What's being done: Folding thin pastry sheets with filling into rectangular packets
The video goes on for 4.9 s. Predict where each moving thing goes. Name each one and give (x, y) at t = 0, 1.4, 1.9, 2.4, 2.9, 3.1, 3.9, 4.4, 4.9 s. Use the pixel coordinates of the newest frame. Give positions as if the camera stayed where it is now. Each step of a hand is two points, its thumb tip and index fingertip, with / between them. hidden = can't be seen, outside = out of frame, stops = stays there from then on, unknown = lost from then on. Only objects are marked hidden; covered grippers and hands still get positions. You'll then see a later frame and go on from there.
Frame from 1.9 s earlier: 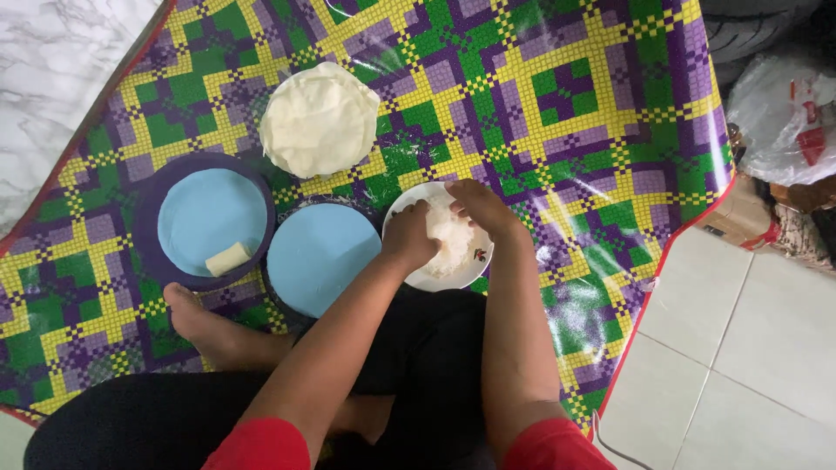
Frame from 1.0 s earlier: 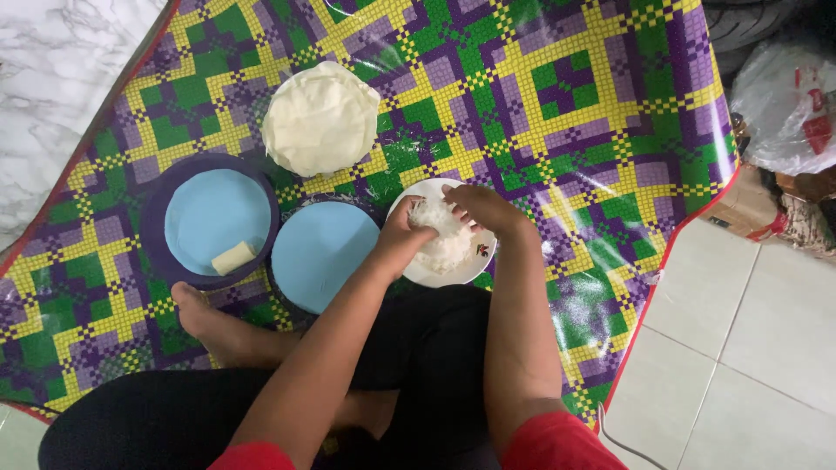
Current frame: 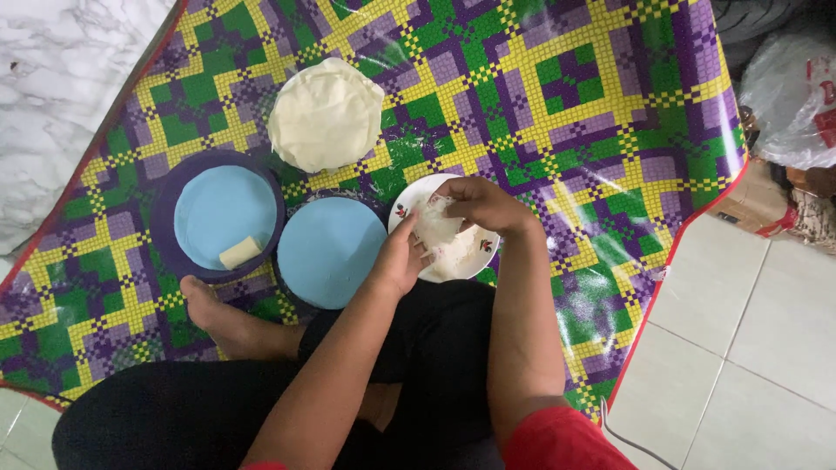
left hand: (419, 208)/(430, 212) (436, 212)/(435, 197) (420, 216)/(417, 207) (447, 251)/(425, 205) (450, 252)/(422, 193) (448, 253)/(431, 210) (442, 239)/(435, 207) (437, 229)/(434, 201) (430, 225)/(430, 190)
right hand: (444, 213)/(430, 204) (449, 192)/(441, 183) (449, 215)/(443, 206) (460, 215)/(453, 191) (441, 203)/(437, 207) (447, 202)/(445, 199) (436, 197)/(442, 192) (451, 191)/(447, 187) (445, 194)/(430, 186)

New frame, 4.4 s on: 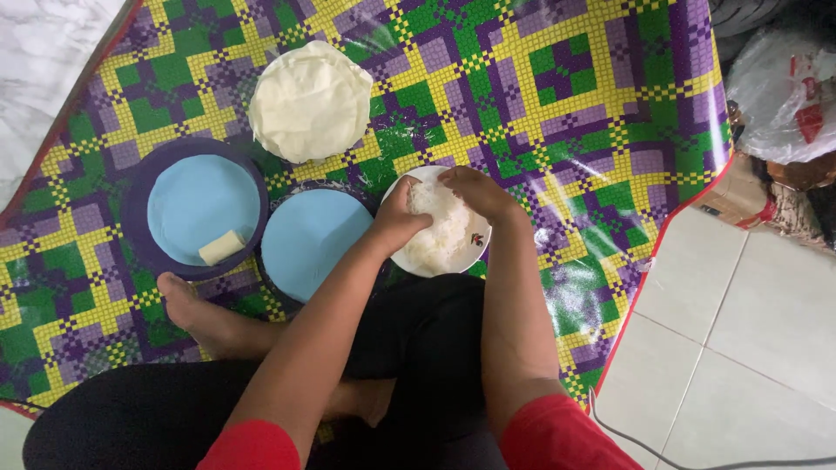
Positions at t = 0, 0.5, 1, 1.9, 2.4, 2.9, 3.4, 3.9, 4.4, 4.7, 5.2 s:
clump of white shredded filling: (438, 215) (429, 210) (429, 209) (430, 217) (430, 228) (428, 224) (429, 224) (438, 225) (433, 227) stops
left hand: (430, 219)/(427, 190) (424, 214)/(424, 178) (426, 214)/(422, 176) (400, 196)/(411, 190) (428, 211)/(417, 202) (436, 213)/(424, 201) (436, 213)/(424, 205) (416, 208)/(413, 200) (409, 204)/(417, 197) (411, 203)/(426, 198) (404, 201)/(420, 197)
right hand: (445, 179)/(440, 176) (441, 182)/(425, 174) (434, 159)/(434, 179) (437, 211)/(440, 187) (438, 205)/(443, 191) (441, 209)/(435, 189) (441, 206)/(439, 194) (457, 196)/(458, 207) (457, 220)/(462, 218) (460, 227)/(438, 206) (452, 212)/(448, 202)

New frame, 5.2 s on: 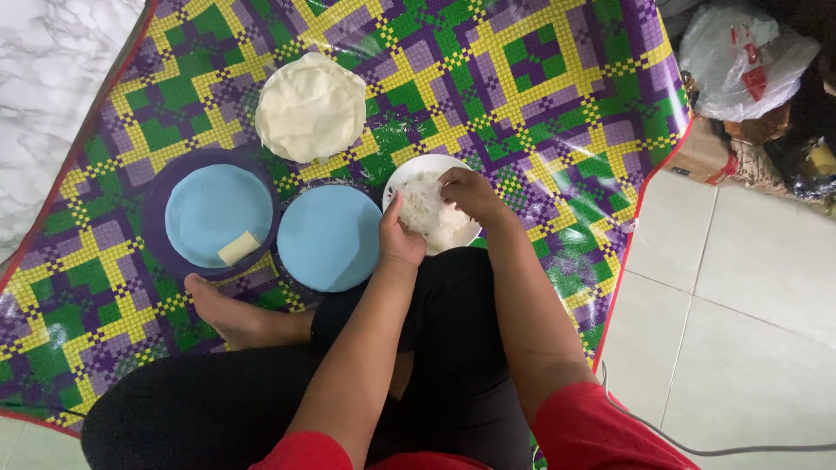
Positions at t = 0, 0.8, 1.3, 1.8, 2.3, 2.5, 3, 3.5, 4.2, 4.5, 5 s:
left hand: (400, 185)/(413, 182) (398, 187)/(411, 184) (402, 186)/(419, 183) (390, 189)/(407, 183) (390, 186)/(407, 180) (389, 185)/(410, 177) (393, 189)/(410, 182) (390, 190)/(404, 183) (388, 191)/(401, 188) (385, 189)/(398, 185) (381, 190)/(395, 189)
right hand: (444, 193)/(439, 185) (456, 180)/(449, 172) (434, 183)/(434, 178) (433, 175)/(432, 162) (422, 200)/(422, 181) (424, 201)/(422, 189) (433, 176)/(429, 167) (432, 182)/(426, 170) (431, 187)/(423, 179) (428, 186)/(424, 172) (434, 177)/(434, 157)

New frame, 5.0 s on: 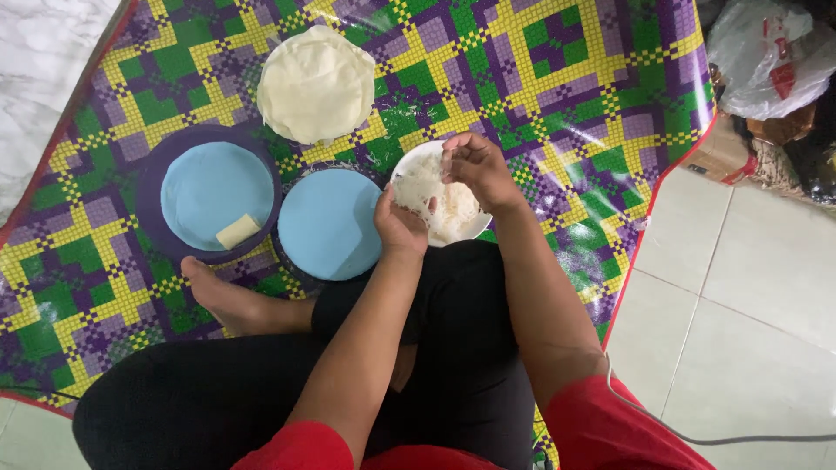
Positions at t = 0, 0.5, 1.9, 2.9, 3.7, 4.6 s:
clump of white shredded filling: (421, 185) (419, 187) (421, 189) (439, 192) (450, 181) (456, 211)
left hand: (388, 177)/(402, 176) (387, 178)/(404, 174) (390, 178)/(411, 172) (391, 181)/(410, 174) (451, 183)/(450, 175) (461, 192)/(456, 179)
right hand: (444, 166)/(446, 145) (443, 181)/(431, 165) (425, 193)/(423, 165) (458, 176)/(449, 169) (465, 157)/(456, 149) (453, 159)/(441, 144)

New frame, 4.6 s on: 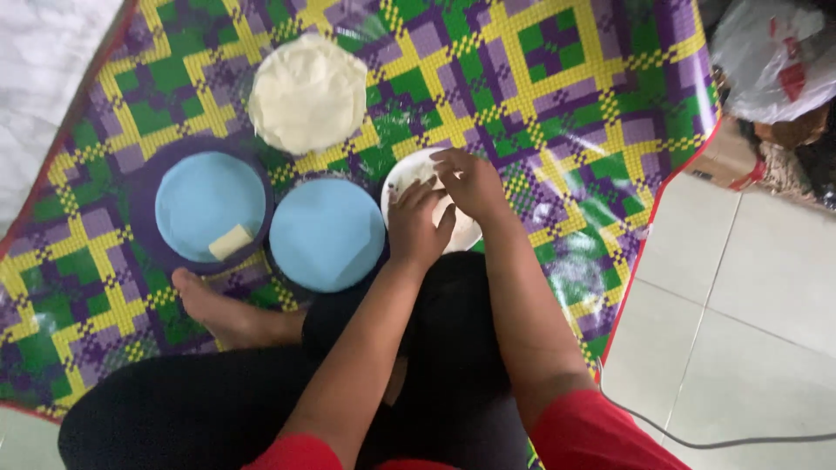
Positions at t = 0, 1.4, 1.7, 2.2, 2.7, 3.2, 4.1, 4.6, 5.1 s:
left hand: (452, 204)/(447, 191) (397, 176)/(418, 169) (392, 176)/(406, 173) (395, 176)/(424, 172) (357, 168)/(402, 162) (365, 175)/(381, 171) (361, 176)/(374, 168) (373, 174)/(407, 165) (434, 171)/(447, 173)
right hand: (444, 170)/(432, 155) (431, 170)/(428, 170) (452, 169)/(442, 163) (423, 167)/(414, 169) (459, 157)/(442, 160) (427, 190)/(431, 190) (413, 234)/(410, 225) (408, 182)/(403, 168) (431, 166)/(425, 167)

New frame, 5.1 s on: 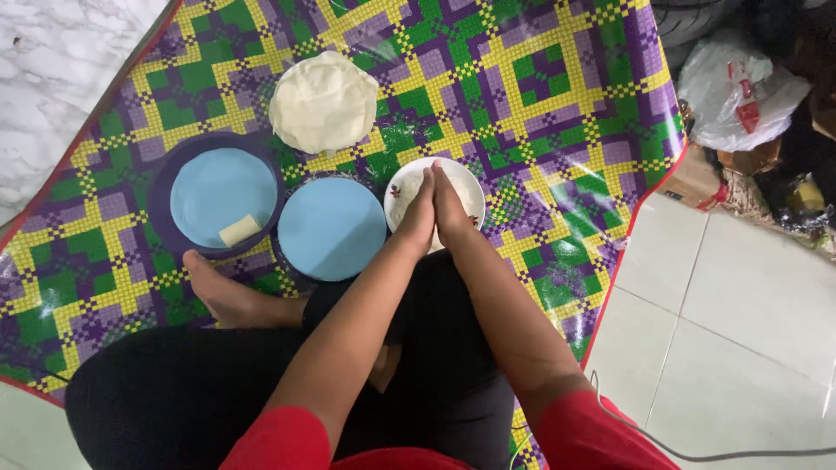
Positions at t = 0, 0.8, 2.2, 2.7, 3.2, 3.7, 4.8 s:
left hand: (430, 165)/(441, 172) (412, 152)/(436, 159) (411, 174)/(428, 185) (405, 170)/(415, 179) (402, 165)/(410, 174) (396, 174)/(413, 179) (324, 168)/(323, 169)
right hand: (427, 161)/(421, 166) (416, 169)/(426, 163) (444, 169)/(437, 177) (443, 172)/(444, 176) (429, 176)/(440, 177) (434, 177)/(437, 180) (384, 129)/(378, 125)

